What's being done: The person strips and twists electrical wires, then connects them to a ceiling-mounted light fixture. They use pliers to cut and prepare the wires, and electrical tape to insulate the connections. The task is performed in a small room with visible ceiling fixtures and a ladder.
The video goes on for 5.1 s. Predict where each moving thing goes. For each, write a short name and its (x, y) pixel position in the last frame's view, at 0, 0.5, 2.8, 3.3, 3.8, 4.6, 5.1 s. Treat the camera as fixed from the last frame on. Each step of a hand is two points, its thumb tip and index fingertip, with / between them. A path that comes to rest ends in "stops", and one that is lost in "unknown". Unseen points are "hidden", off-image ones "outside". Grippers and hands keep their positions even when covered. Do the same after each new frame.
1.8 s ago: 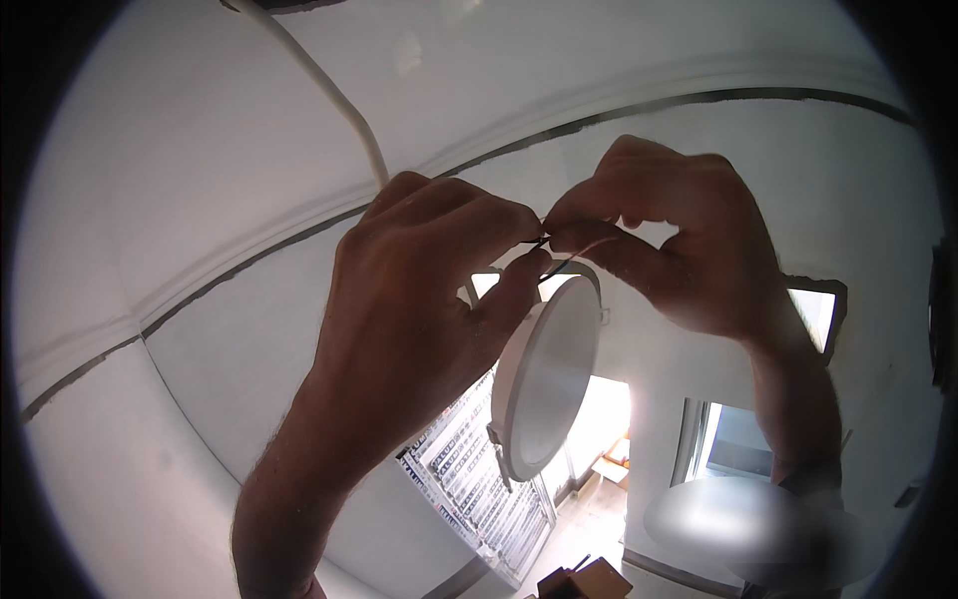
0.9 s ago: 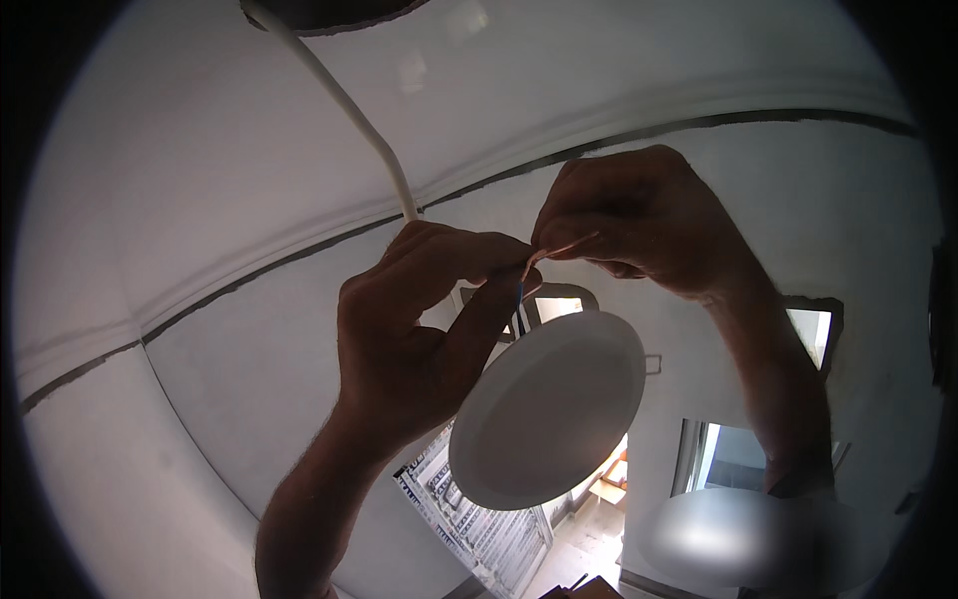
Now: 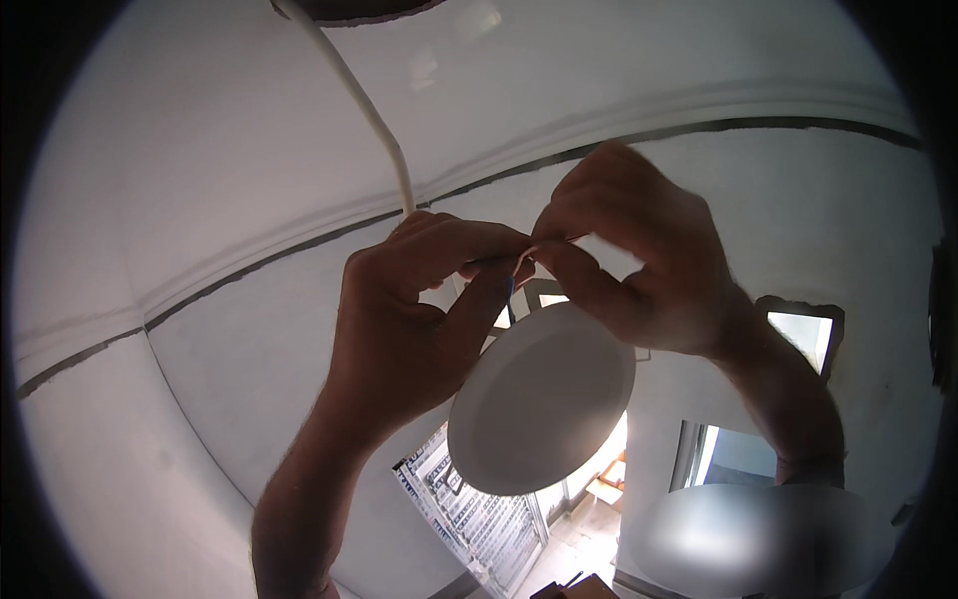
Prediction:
round white ceiling light with wire leads: (542, 398) (521, 398) hidden hidden (469, 355) (421, 367) (423, 363)
white electrical cable: (364, 103) (363, 117) hidden hidden hidden (355, 151) (355, 142)
right hand: (549, 263)/(541, 237) (548, 265)/(546, 256) (569, 597)/(571, 596) outside outside outside outside

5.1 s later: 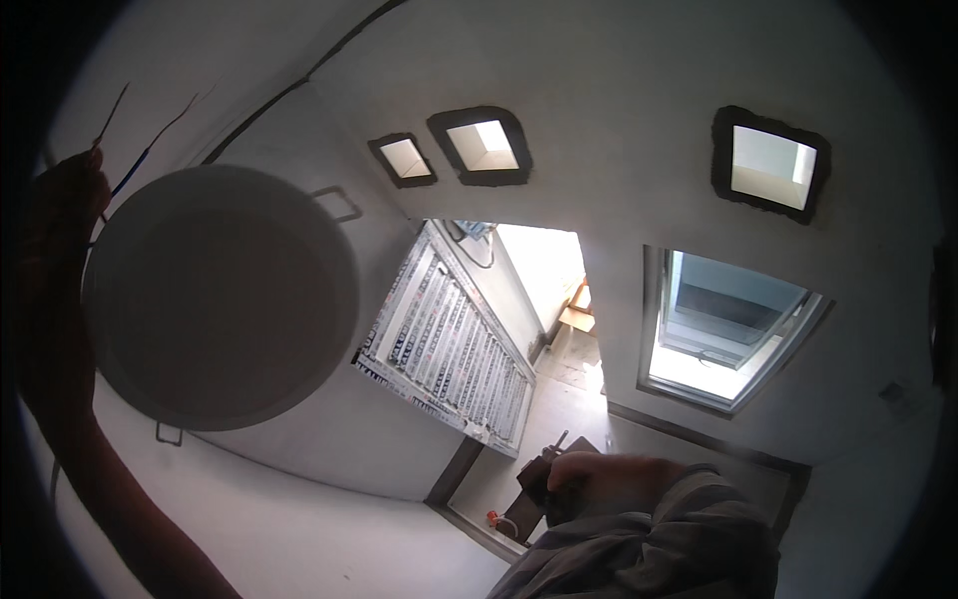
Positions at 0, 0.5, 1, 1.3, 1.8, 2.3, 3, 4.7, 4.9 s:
round white ceiling light with wire leads: (220, 298) (230, 285) (203, 290) (198, 300) (198, 315) (204, 325) (188, 334) (164, 331) (113, 328)
pliers with black and green handles: (549, 464) (555, 464) (577, 421) (578, 236) (370, 23) (362, 31) (359, 95) outside outside
left hand: (98, 233)/(88, 196) (113, 156)/(103, 151) (134, 158)/(136, 137) (141, 158)/(144, 138) (128, 159)/(137, 153) (135, 168)/(142, 143) (140, 199)/(128, 171) unknown
right hand: (555, 489)/(551, 485) (551, 484)/(545, 473) (572, 441)/(566, 434) (580, 278)/(560, 251) (463, 41)/outside (472, 38)/outside (438, 153)/(418, 136) (325, 48)/outside unknown

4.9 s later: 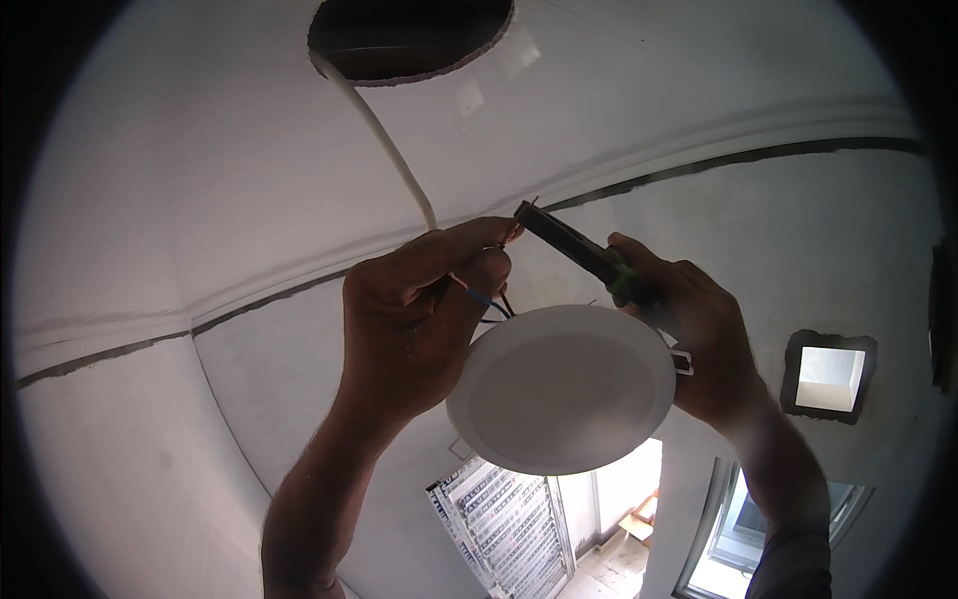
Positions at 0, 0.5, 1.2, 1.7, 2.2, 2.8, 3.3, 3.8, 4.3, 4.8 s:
round white ceiling light with wire leads: (561, 389) (556, 404) (555, 411) (578, 410) (575, 412) (559, 421) (540, 420) (518, 422) (492, 414) (491, 424)
white electrical cable: (385, 139) (388, 142) (384, 146) (390, 140) (390, 139) (390, 135) (382, 146) (395, 161) (395, 182) (408, 178)
pliers with black and green handles: (603, 267) (605, 280) (613, 276) (615, 277) (613, 285) (595, 291) (590, 301) (623, 337) (579, 336) (599, 328)
left hand: (499, 261)/(508, 227) (493, 276)/(505, 242) (515, 279)/(522, 241) (545, 263)/(549, 231) (543, 269)/(550, 253) (511, 272)/(532, 269) (508, 286)/(506, 280) (491, 338)/(493, 313) (482, 336)/(486, 327) (498, 341)/(490, 334)
right hand: (619, 317)/(616, 241) (620, 319)/(609, 262) (631, 337)/(616, 290) (624, 317)/(631, 240) (617, 323)/(615, 267) (590, 323)/(587, 283) (596, 332)/(586, 301) (643, 372)/(624, 333) (606, 365)/(594, 340) (629, 355)/(609, 326)

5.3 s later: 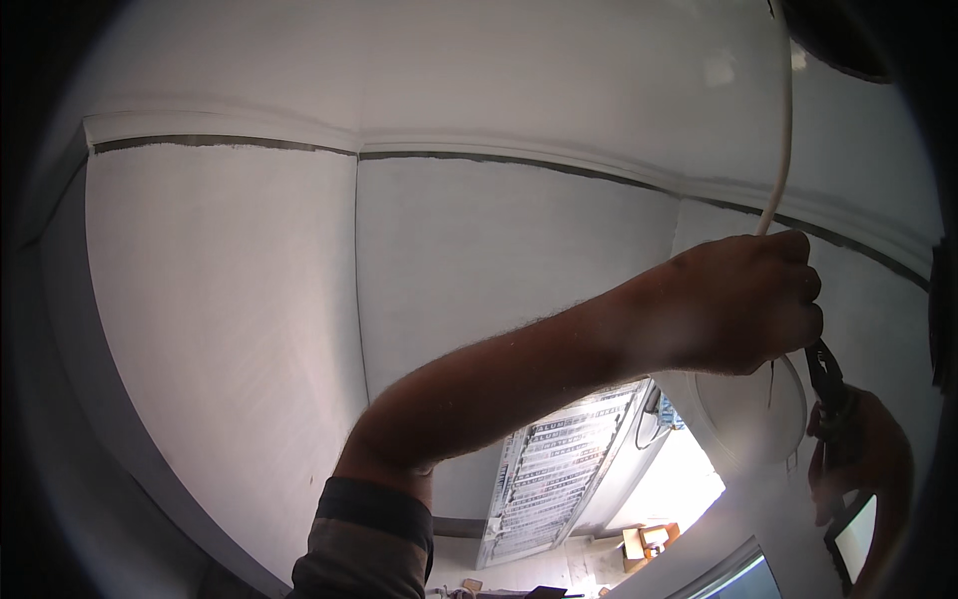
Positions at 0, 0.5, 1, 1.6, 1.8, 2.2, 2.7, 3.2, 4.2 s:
round white ceiling light with wire leads: (751, 412) (774, 401) (768, 385) (772, 392) (755, 369) (771, 376) (755, 365) (762, 367) (739, 378)
white electrical cable: (787, 117) (779, 136) (776, 133) (771, 115) (765, 114) (763, 119) (761, 125) (767, 111) (778, 110)
pliers with black and green handles: (832, 401) (852, 361) (831, 369) (818, 373) (791, 375) (786, 361) (780, 362) (801, 367) (785, 317)
left hand: (772, 331)/(781, 324) (785, 320)/(796, 309) (769, 312)/(781, 303) (761, 321)/(774, 304) (755, 307)/(772, 292) (759, 307)/(778, 293) (755, 311)/(771, 298) (762, 283)/(771, 273) (744, 261)/(734, 264)
right hand: (815, 484)/(819, 428) (860, 397)/(879, 325) (841, 423)/(838, 390) (805, 408)/(801, 399) (793, 421)/(788, 403) (800, 404)/(789, 396) (792, 400)/(777, 402) (805, 407)/(799, 400) (751, 361)/(757, 333)

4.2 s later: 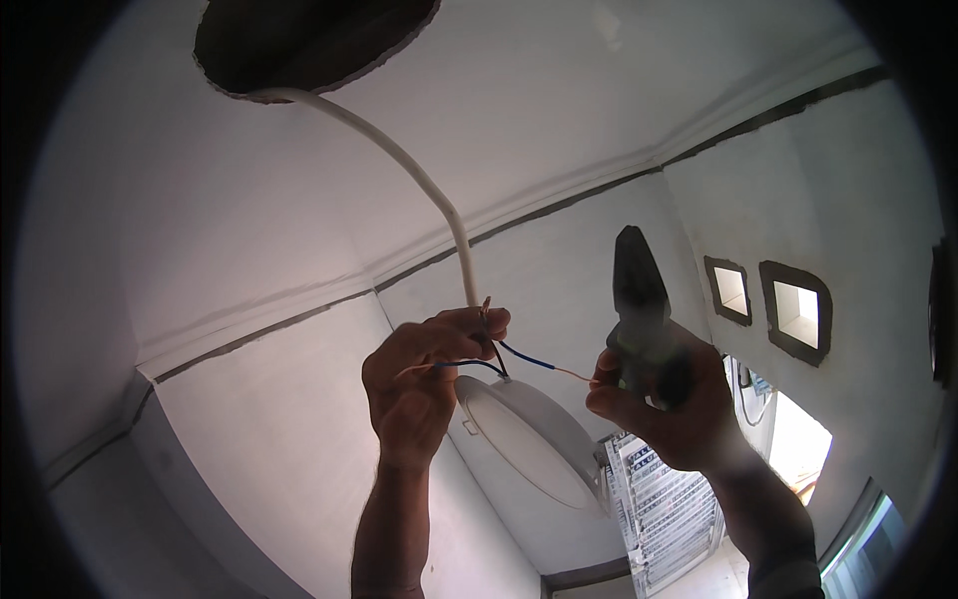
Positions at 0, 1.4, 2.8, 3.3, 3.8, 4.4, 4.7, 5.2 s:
round white ceiling light with wire leads: (530, 442) (531, 499) (540, 440) (512, 457) (528, 453) (531, 436) (509, 444) (509, 462)
white electrical cable: (412, 165) (403, 178) (399, 151) (403, 150) (414, 143) (445, 167) (442, 174) (437, 172)
pliers with black and green handles: (644, 317) (560, 324) (697, 412) (674, 460) (704, 375) (636, 325) (632, 300) (674, 280)
left hand: (422, 362)/(469, 342) (475, 366)/(507, 390) (565, 355)/(565, 320) (543, 359)/(549, 357) (576, 360)/(573, 339) (552, 349)/(567, 322) (550, 361)/(555, 335) (545, 372)/(554, 361)
right hand: (592, 401)/(607, 359) (518, 376)/(501, 358) (611, 389)/(622, 372) (604, 426)/(617, 389) (646, 361)/(657, 347) (638, 361)/(646, 329) (623, 356)/(636, 329) (602, 367)/(608, 349)

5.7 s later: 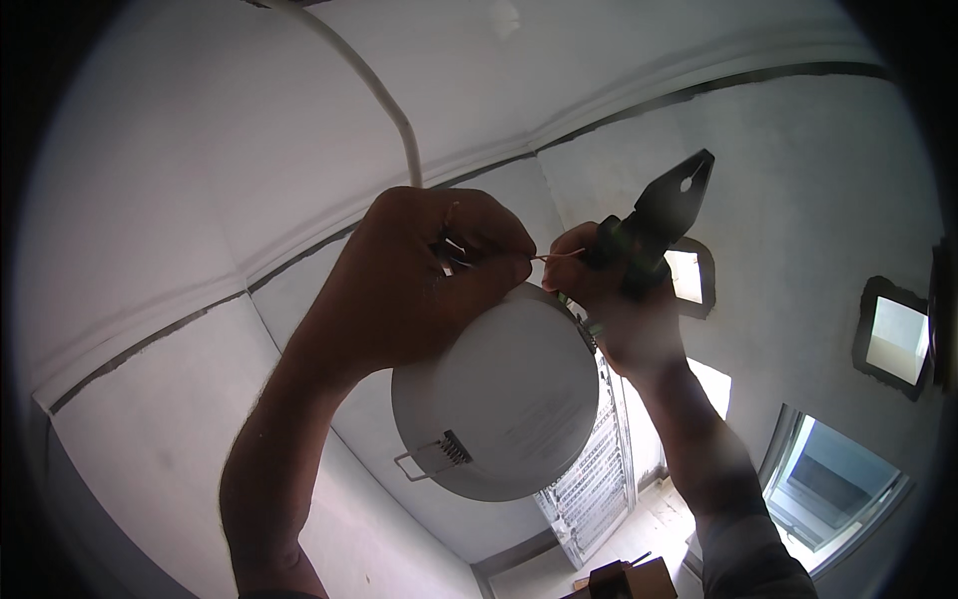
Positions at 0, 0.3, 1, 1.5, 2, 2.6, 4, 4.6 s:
round white ceiling light with wire leads: (494, 394) (490, 389) (462, 385) (431, 388) (445, 393) (449, 386) (433, 405) (437, 400)
white electrical cable: (373, 84) (367, 77) (368, 95) (357, 94) (359, 82) (362, 90) (350, 95) (355, 88)
pliers with black and green handles: (648, 228) (640, 257) (570, 201) (594, 356) (530, 256) (504, 254) (518, 291) (625, 348)
left hand: (511, 269)/(519, 257) (514, 255)/(509, 247) (465, 278)/(474, 273) (458, 270)/(474, 263) (457, 279)/(463, 274) (450, 289)/(464, 273) (460, 296)/(474, 286) (444, 292)/(451, 281)
right hand: (549, 273)/(556, 260) (539, 278)/(550, 259) (496, 264)/(492, 258) (521, 273)/(502, 232) (488, 296)/(489, 245) (497, 292)/(493, 252) (495, 296)/(487, 268) (627, 374)/(626, 373)

